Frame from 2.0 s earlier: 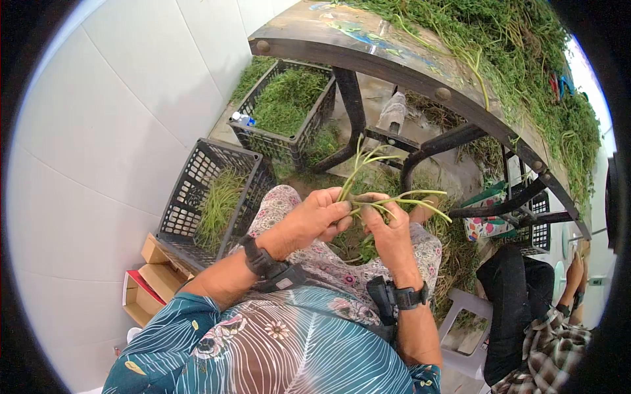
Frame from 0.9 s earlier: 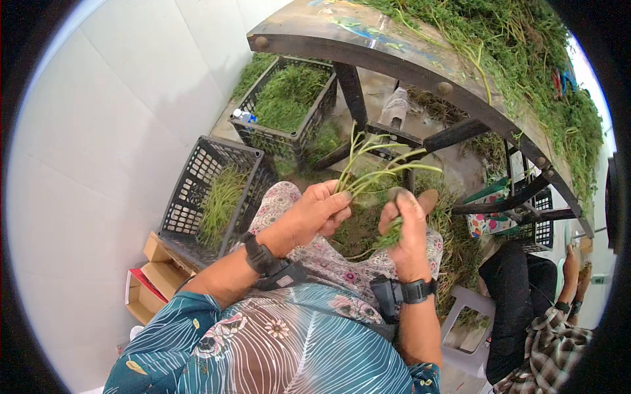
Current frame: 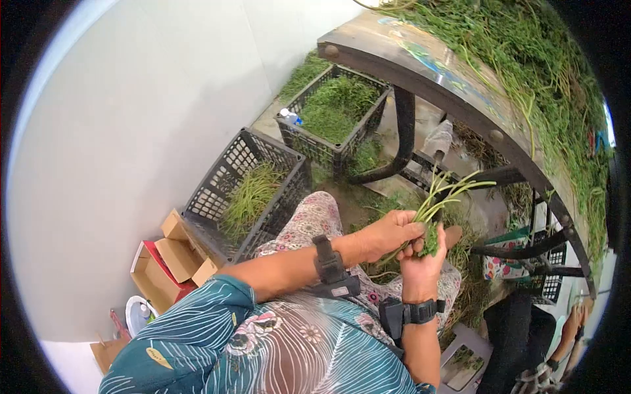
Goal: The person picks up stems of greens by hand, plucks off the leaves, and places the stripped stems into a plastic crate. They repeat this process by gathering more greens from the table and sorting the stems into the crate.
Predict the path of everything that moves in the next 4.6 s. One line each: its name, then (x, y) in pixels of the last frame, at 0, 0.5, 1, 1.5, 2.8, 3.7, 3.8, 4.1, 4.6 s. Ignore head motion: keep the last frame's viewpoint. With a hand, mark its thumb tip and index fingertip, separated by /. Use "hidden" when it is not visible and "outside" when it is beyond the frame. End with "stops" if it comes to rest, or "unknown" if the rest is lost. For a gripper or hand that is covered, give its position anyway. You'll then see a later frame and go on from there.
bunch of stripped green stems: (439, 199) (420, 189) (370, 171) (326, 145) (384, 196) (387, 195) (398, 207) (387, 198) (266, 169)
handful of plucked leaves: (429, 241) (410, 245) (415, 245) (351, 96) hidden hidden hidden hidden hidden
left hand: (425, 226)/(424, 236) (404, 220)/(404, 230) (359, 199)/(361, 205) (323, 179)/(330, 178) (369, 217)/(369, 225) (378, 219)/(379, 226) (383, 227)/(381, 235) (369, 220)/(369, 227) (270, 169)/(278, 169)
right hand: (442, 223)/(427, 236) (424, 224)/(408, 229) (431, 232)/(421, 232) (385, 119)/(378, 122) (408, 210)/(402, 214) (412, 214)/(406, 211) (401, 218)/(396, 216) (411, 222)/(404, 222) (418, 222)/(413, 224)

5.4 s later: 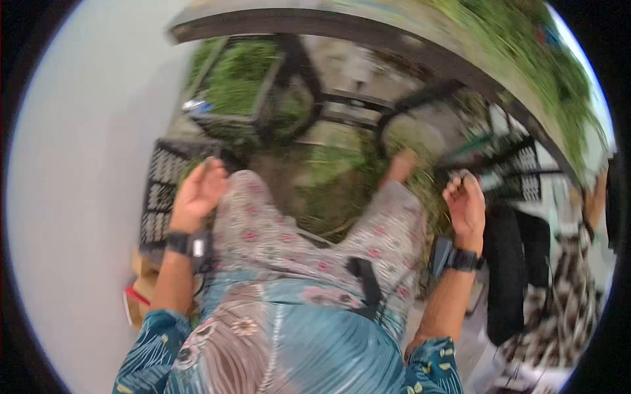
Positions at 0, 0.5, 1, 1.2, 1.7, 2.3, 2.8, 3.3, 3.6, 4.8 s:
bunch of leafy green stems: (448, 10) (448, 10) (448, 10) (448, 10) outside outside outside hidden hidden (216, 144)
left hand: (203, 165)/(210, 162) (296, 172)/(302, 175) (315, 166)/(322, 171) (304, 162)/(310, 168) (253, 164)/(257, 168) (254, 172)/(259, 176) (255, 174)/(259, 178) (257, 173)/(262, 177) (257, 150)/(274, 159) (259, 144)/(262, 158)
right hand: (469, 176)/(463, 175) (442, 273)/(439, 273) (471, 220)/(465, 216) (516, 150)/(509, 146) outside (481, 18)/(480, 25) outside/(480, 3) unknown

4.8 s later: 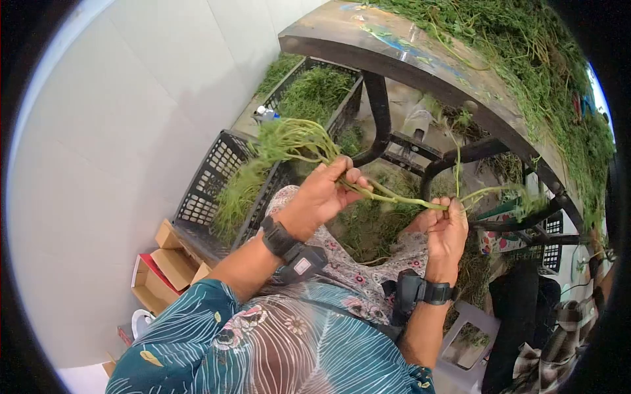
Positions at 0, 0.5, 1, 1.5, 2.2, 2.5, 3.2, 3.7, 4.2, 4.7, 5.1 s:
bunch of leafy green stems: (308, 146) (297, 152) (311, 152) (373, 177) (362, 163) (326, 152) (386, 186) (305, 152) (199, 127) (327, 142) (367, 173)
branched leafy sprig: (461, 199) (431, 211) (444, 204) (430, 200) (431, 201) (329, 211) (388, 195) (425, 183) (383, 196) (405, 189) (402, 187)
left hand: (347, 156)/(347, 167) (323, 155)/(324, 178) (343, 175)/(351, 189) (379, 217)/(384, 221) (378, 203)/(378, 210) (357, 181)/(357, 184) (365, 233)/(368, 226) (321, 156)/(328, 163) (214, 137)/(217, 138) (338, 174)/(347, 182) (373, 206)/(381, 214)
right hand: (456, 200)/(453, 201) (445, 206)/(438, 202) (423, 206)/(419, 205) (418, 205)/(413, 198) (411, 202)/(402, 197) (351, 220)/(353, 212) (397, 208)/(391, 204) (395, 202)/(392, 201) (396, 205)/(395, 196) (408, 199)/(407, 195) (371, 212)/(369, 218)

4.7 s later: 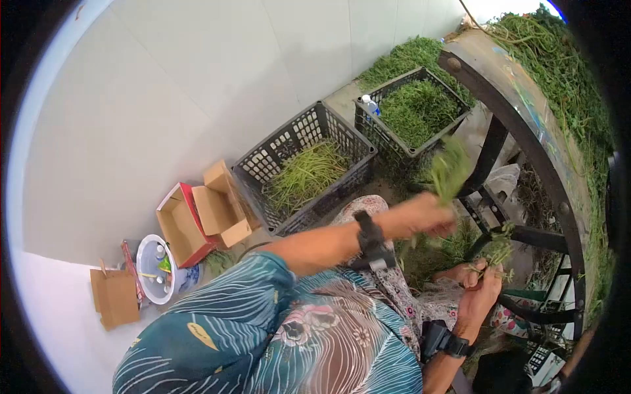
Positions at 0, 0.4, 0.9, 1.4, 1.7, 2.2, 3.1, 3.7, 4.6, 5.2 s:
bunch of leafy green stems: (447, 175) (466, 221) (469, 218) (462, 207) (460, 212) (452, 204) (466, 223) (457, 211) (460, 212) (460, 215)
left hand: (454, 216)/(454, 224) (466, 258)/(465, 266) (469, 255)/(470, 257) (466, 239)/(465, 245) (464, 244)/(463, 248) (457, 233)/(456, 241) (453, 266)/(453, 266) (458, 253)/(458, 248) (459, 251)/(456, 253) (462, 252)/(453, 255)
right hand: (492, 265)/(491, 259) (460, 261)/(452, 264) (453, 271)/(443, 265) (478, 268)/(464, 259) (482, 270)/(473, 261) (485, 271)/(476, 262) (481, 264)/(473, 259) (499, 273)/(493, 267) (498, 278)/(497, 272) (481, 280)/(483, 273)

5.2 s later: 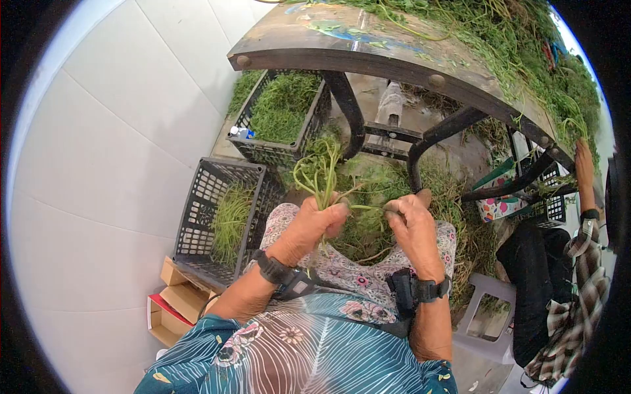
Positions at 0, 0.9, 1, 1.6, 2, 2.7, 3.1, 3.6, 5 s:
bunch of leafy green stems: (321, 177) (329, 177) (326, 175) (320, 170) (287, 167) (240, 188) (235, 190) (206, 194) (263, 177)
left hand: (346, 206)/(342, 214) (352, 214)/(354, 214) (354, 211)/(354, 213) (343, 205)/(347, 206) (315, 197)/(330, 198) (293, 266)/(306, 257) (294, 256)/(291, 249) (272, 236)/(276, 246) (302, 200)/(297, 218)
right hand: (396, 212)/(393, 205) (386, 213)/(383, 218) (395, 209)/(390, 215) (401, 221)/(396, 221) (435, 216)/(428, 205) (425, 264)/(415, 243) (429, 224)/(423, 210) (483, 154)/(476, 145) (382, 215)/(375, 200)

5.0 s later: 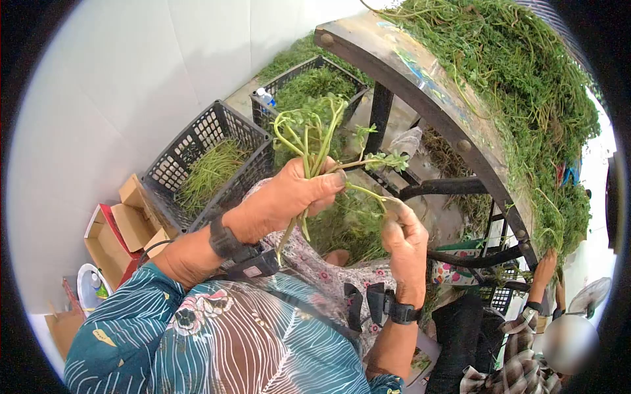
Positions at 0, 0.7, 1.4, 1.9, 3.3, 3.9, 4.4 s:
bunch of leafy green stems: (312, 140) (319, 138) (326, 143) (364, 168) (359, 175) (363, 178) (364, 181)
small clump of plucked leaves: hidden (392, 250) (405, 242) (412, 237) hidden (428, 237) hidden
left hand: (347, 174)/(330, 188) (343, 179)/(333, 195) (346, 194)/(340, 199) (369, 223)/(366, 228) (352, 231)/(342, 234) (346, 234)/(335, 235) (343, 238)/(342, 239)
right hand: (386, 222)/(384, 208) (394, 232)/(383, 229) (380, 243)/(380, 239) (411, 224)/(405, 228) (403, 220)/(402, 211) (439, 214)/(431, 210) (392, 239)/(385, 236)

